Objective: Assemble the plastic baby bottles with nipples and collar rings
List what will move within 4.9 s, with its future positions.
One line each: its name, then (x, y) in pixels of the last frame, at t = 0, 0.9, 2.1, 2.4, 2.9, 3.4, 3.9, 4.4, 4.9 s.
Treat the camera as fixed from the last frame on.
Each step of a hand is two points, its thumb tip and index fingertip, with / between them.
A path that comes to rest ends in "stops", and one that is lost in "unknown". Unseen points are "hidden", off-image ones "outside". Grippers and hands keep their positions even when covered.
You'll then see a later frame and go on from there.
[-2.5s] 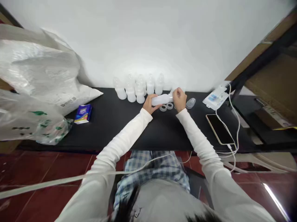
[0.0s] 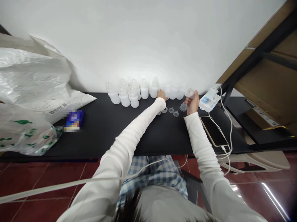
white collar ring: (188, 93) (162, 103) (145, 106) (148, 105) (153, 104) (152, 106) (150, 107) (151, 109) (151, 110)
white collar ring: (155, 86) (155, 86) (155, 86) (155, 86) (155, 86) (155, 86) (155, 86) (155, 86) (160, 92)
clear bottle cap: (193, 94) (170, 104) (162, 104) (188, 99) (188, 101) (187, 104) stops
clear silicone nipple: hidden (168, 103) (150, 106) (153, 105) (159, 101) (158, 105) (177, 99) hidden hidden
left hand: (168, 99)/(165, 92) (162, 103)/(160, 106) (148, 100)/(145, 104) (150, 97)/(149, 104) (154, 104)/(152, 105) (156, 101)/(156, 102) (152, 105)/(148, 103) (152, 112)/(151, 109) (150, 111)/(150, 106)
right hand: (197, 89)/(190, 94) (166, 101)/(168, 105) (165, 108)/(161, 107) (185, 99)/(187, 94) (171, 100)/(171, 94) (157, 107)/(159, 105) (176, 102)/(176, 99) (170, 101)/(174, 99) (153, 84)/(154, 77)

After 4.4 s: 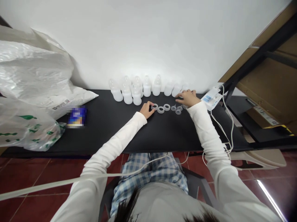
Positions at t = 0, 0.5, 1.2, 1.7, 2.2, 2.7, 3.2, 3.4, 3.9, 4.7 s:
frosted bottle body: (156, 89) (157, 90) (161, 100) (154, 101) (152, 100) (152, 102) (161, 102) (162, 104) (158, 101) (160, 99)
white collar ring: (157, 84) (163, 90) (172, 100) (165, 103) (163, 100) (163, 101) (171, 102) (172, 103) (170, 101) (174, 100)
clear bottle cap: (158, 79) hidden hidden (170, 105) (204, 95) (188, 97) stops
clear silicone nipple: hidden hidden hidden hidden (168, 100) (168, 101) hidden hidden hidden (178, 101)
left hand: (154, 110)/(153, 106) (152, 108)/(152, 104) (152, 92)/(155, 97) (149, 90)/(150, 100) (144, 92)/(149, 101) (144, 94)/(149, 102) (155, 97)/(155, 97) (160, 101)/(158, 99) (154, 94)/(156, 102) (153, 91)/(156, 98)
right hand: (173, 99)/(176, 97) (155, 82)/(157, 75) (178, 91)/(175, 98) (169, 109)/(166, 109) (199, 93)/(200, 86) (185, 98)/(188, 92) (174, 98)/(170, 98) (175, 95)/(168, 99) (168, 103)/(168, 100) (176, 103)/(175, 100)

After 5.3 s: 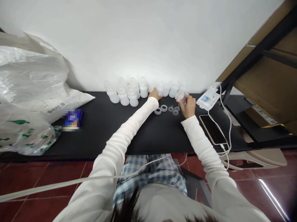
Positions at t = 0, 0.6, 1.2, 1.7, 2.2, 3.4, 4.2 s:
frosted bottle body: (133, 99) (133, 99) (133, 99) (133, 99) (134, 99) (156, 102) (143, 103)
white collar ring: (180, 97) (168, 99) (160, 105) (144, 107) (146, 110) stops
white collar ring: (132, 92) (132, 92) (132, 92) (132, 92) (133, 92) (165, 102) (153, 105)
clear bottle cap: (132, 86) (132, 86) (132, 86) (132, 86) (132, 86) hidden (159, 105)
clear silicone nipple: (183, 99) (172, 100) (163, 106) (171, 99) hidden hidden hidden
left hand: (161, 97)/(157, 91) (164, 98)/(165, 95) (162, 97)/(160, 105) (148, 109)/(141, 105) (141, 106)/(136, 99) (157, 108)/(155, 99) (141, 90)/(144, 101)
right hand: (177, 99)/(181, 96) (167, 103)/(170, 100) (162, 106)/(162, 106) (173, 100)/(170, 98) (169, 103)/(167, 102) (171, 92)/(170, 100) (166, 106)/(163, 106)

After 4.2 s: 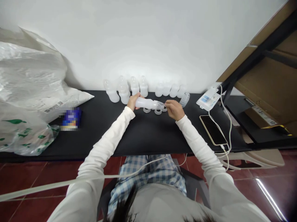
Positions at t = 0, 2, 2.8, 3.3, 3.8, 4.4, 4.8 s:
frosted bottle body: (144, 103) (144, 97) (155, 105) (159, 109) (147, 101) (148, 100) (151, 94)
white collar ring: (154, 105) (152, 92) (163, 105) (170, 108) (157, 99) (166, 101) (172, 96)
clear bottle cap: (160, 105) (196, 94) (188, 95) stops
clear silicone nipple: (158, 105) (156, 90) hidden hidden (161, 98) (170, 101) (176, 98)
left hand: (141, 90)/(145, 100) (147, 103)/(144, 94) (154, 109)/(159, 104) (163, 112)/(159, 105) unknown
right hand: (167, 106)/(164, 106) (189, 92)/(197, 87) (165, 103)/(161, 101) (174, 101)/(165, 104) (159, 107)/(159, 103) (166, 103)/(162, 101) (169, 99)/(173, 92)

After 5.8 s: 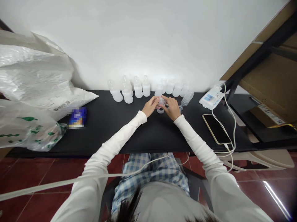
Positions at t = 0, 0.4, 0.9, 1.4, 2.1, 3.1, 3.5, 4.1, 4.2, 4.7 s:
frosted bottle body: (147, 90) (147, 90) (147, 90) (147, 90) (147, 90) (146, 90) (151, 101) (160, 108) (158, 110) (154, 107)
white collar ring: (161, 101) (157, 106) (150, 107) (143, 104) (126, 107) stops
white collar ring: (146, 84) (146, 84) (146, 84) (146, 84) (146, 84) (154, 90) (157, 93) (168, 104) (167, 105) (164, 105)
white collar ring: (160, 110) (160, 110) (160, 110) (160, 110) (155, 112) (137, 119) (129, 123) stops
white collar ring: (166, 107) (166, 107) (166, 107) (166, 107) hidden (144, 113) (133, 113) stops
clear bottle cap: (146, 79) (146, 79) (146, 79) (146, 79) (146, 79) (156, 87) (160, 90) (164, 98) (164, 99) (167, 105)
clear silicone nipple: (164, 102) (161, 107) (166, 107) (179, 97) (176, 102) hidden hidden hidden hidden hidden
left hand: (160, 98)/(161, 99) (158, 103)/(158, 103) (151, 99)/(149, 105) (147, 107)/(145, 101) (159, 114)/(159, 109) (146, 115)/(145, 108) (135, 116)/(136, 107) (164, 109)/(161, 105) (162, 105)/(160, 106) (157, 106)/(157, 103)
right hand: (160, 104)/(161, 96) (160, 108)/(156, 101) (164, 104)/(160, 101) (179, 98)/(178, 94) (176, 100)/(176, 100) (144, 83)/(145, 76) (155, 89)/(156, 87) (172, 95)/(173, 101) (172, 95)/(172, 101) (167, 97)/(164, 100)

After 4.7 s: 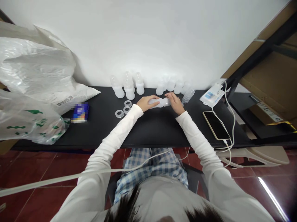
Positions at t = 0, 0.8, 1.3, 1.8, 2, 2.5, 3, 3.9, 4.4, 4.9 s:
frosted bottle body: (156, 103) (148, 104) (150, 106) (155, 103) (154, 107) (149, 107) (154, 99) (160, 98) stops
white collar ring: (165, 102) (159, 103) (163, 107) (165, 102) (166, 105) (163, 106) (158, 91) (161, 92) (171, 100) (172, 98)
clear bottle cap: (169, 102) (164, 104) (167, 107) (169, 102) (171, 104) (168, 106) (188, 95) (189, 105) stops
left hand: (159, 102)/(159, 100) (152, 94)/(153, 106) (156, 96)/(154, 109) (158, 102)/(157, 100) (158, 99)/(158, 104) (153, 97)/(154, 111) (156, 100)/(155, 96) (162, 105)/(158, 99) (159, 106)/(160, 97) (160, 92)/(161, 100)
right hand: (169, 94)/(165, 97) (161, 108)/(158, 105) (164, 113)/(163, 112) (167, 97)/(166, 100) (164, 107)/(165, 99) (165, 110)/(163, 108) (182, 96)/(187, 91) (185, 104)/(191, 101) (176, 92)/(173, 97) (178, 89)/(169, 95)

